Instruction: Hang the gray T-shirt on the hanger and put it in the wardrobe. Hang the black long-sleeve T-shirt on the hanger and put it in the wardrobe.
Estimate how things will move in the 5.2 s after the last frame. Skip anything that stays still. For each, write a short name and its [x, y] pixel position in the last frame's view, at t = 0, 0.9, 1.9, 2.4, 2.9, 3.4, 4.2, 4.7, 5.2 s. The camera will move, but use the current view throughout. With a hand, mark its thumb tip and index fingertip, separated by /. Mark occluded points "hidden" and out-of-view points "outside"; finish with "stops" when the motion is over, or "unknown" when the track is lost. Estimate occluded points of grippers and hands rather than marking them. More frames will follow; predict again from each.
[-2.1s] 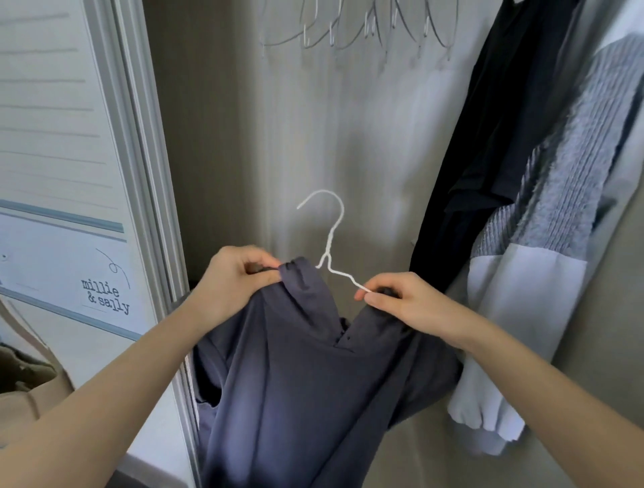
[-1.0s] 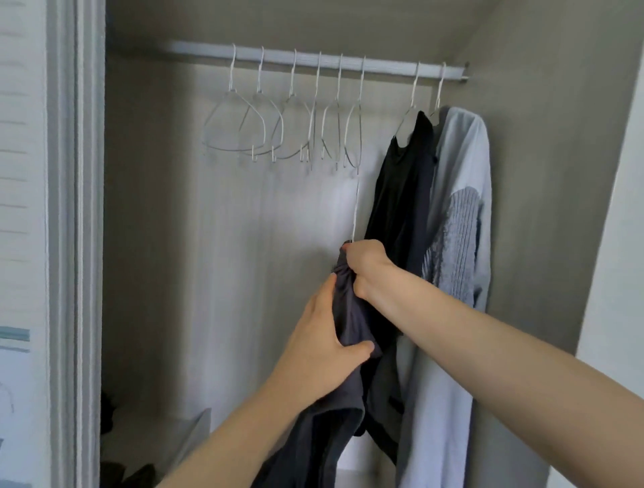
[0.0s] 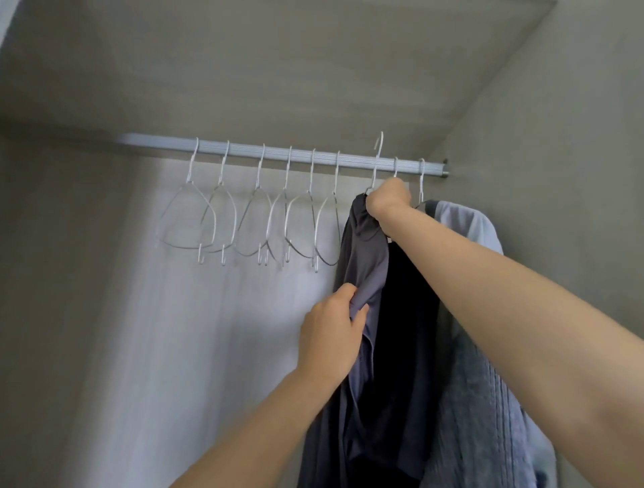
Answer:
gray T-shirt: [352, 367] [350, 416] outside stops
white wire hanger: [373, 183] [365, 194] hidden hidden hidden hidden hidden hidden hidden
left hand: [362, 300]/[351, 314] [366, 329]/[358, 338] unknown
right hand: [378, 198]/[379, 197] [365, 212]/[371, 206] unknown

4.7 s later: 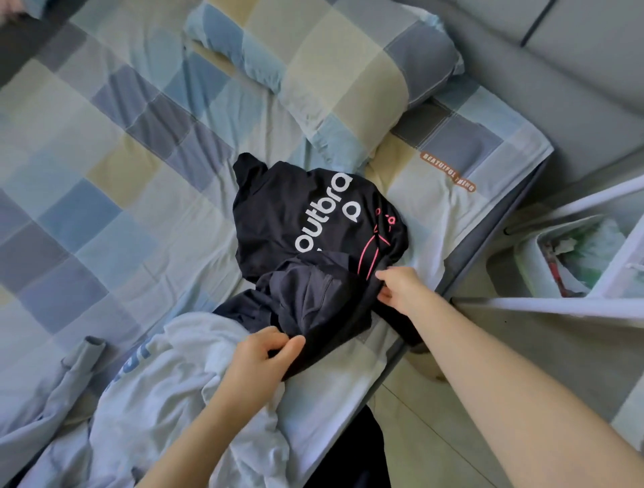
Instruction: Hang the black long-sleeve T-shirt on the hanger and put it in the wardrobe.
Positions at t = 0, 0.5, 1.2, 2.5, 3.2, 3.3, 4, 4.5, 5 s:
black long-sleeve T-shirt: [307, 302] [304, 329] hidden hidden hidden hidden hidden hidden hidden
left hand: [299, 336]/[271, 366] [171, 343]/[194, 348] unknown
right hand: [376, 278]/[376, 272] [366, 289]/[351, 288] unknown

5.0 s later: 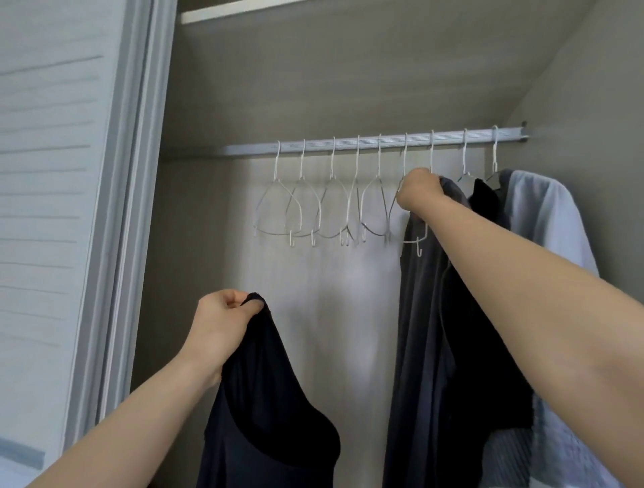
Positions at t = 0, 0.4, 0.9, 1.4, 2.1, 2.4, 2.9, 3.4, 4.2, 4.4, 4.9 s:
black long-sleeve T-shirt: [267, 423] [252, 436] outside outside outside outside outside outside outside outside outside
white wire hanger: [406, 196] [412, 176] [472, 291] outside outside outside outside outside outside outside outside
left hand: [258, 302]/[261, 309] [252, 311]/[249, 328] [237, 364]/[231, 384] [245, 459]/[239, 478] [229, 470]/outside [211, 480]/outside outside/[228, 460] outside outside/[325, 487] outside/[295, 480] outside/[165, 464]
right hand: [412, 196]/[413, 198] [426, 174]/[405, 173] [430, 365]/[434, 333] outside outside outside outside outside outside outside outside

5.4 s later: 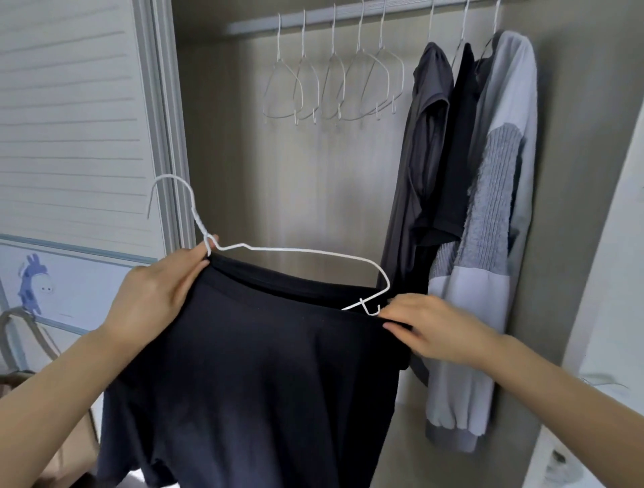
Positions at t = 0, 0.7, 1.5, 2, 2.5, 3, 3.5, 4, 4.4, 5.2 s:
black long-sleeve T-shirt: [267, 387] [314, 398] [323, 394] [337, 353] [350, 270] [377, 223] [391, 182] [387, 174] [373, 202] [359, 232]
white wire hanger: [216, 248] [328, 267] [346, 253] [343, 219] [378, 161] [403, 81] [410, 27] [395, 49] [392, 55] hidden
left hand: [199, 264]/[213, 239] [260, 302]/[269, 274] [241, 276]/[257, 268] [308, 288]/[307, 249] [366, 299]/[359, 235] [370, 230]/[368, 232] [399, 157]/[389, 161] [389, 168]/[389, 161] [369, 195]/[369, 187] [158, 441]/[163, 416]
right hand: [384, 322]/[379, 323] [393, 266]/[384, 276] [388, 279]/[385, 296] [374, 257]/[365, 264] [381, 186]/[377, 188] [412, 112]/[408, 117] [424, 38]/[421, 38] [406, 57]/[406, 63] [398, 85]/[394, 97] [238, 385]/[233, 355]

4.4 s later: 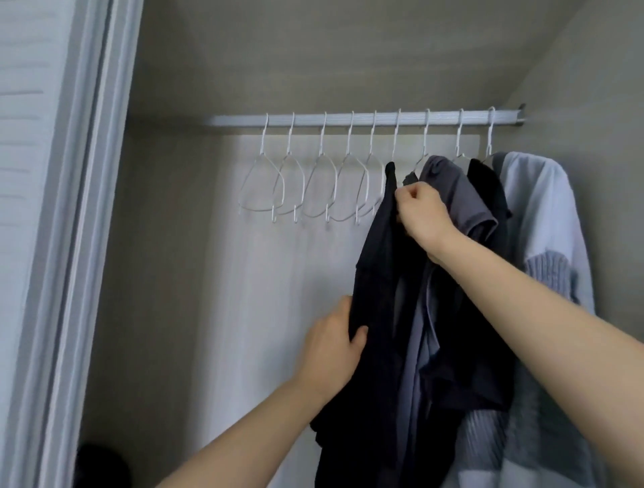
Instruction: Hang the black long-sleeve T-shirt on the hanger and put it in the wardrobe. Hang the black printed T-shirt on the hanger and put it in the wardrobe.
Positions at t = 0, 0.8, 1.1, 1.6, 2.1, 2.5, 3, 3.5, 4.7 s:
right hand: [400, 190]/[394, 202] outside unknown

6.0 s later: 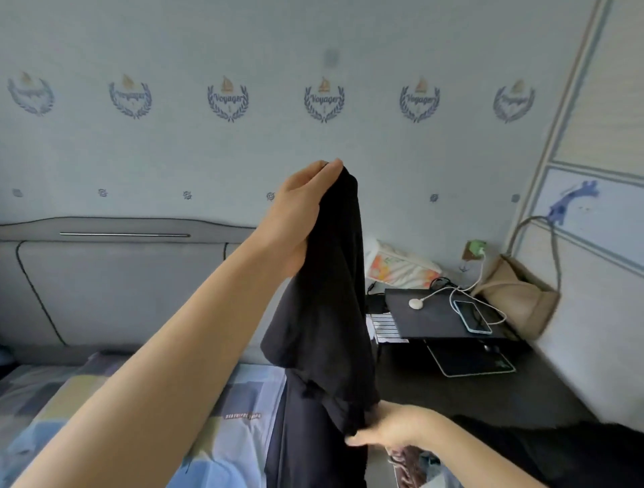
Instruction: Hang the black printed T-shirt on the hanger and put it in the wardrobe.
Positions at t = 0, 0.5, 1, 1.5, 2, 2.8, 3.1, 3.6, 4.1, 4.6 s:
black printed T-shirt: [324, 337] [541, 468] outside outside outside outside outside outside outside outside
left hand: [344, 166]/[345, 190] [501, 285]/[480, 289] outside outside outside outside unknown
right hand: [342, 441]/[348, 434] outside outside outside outside unknown

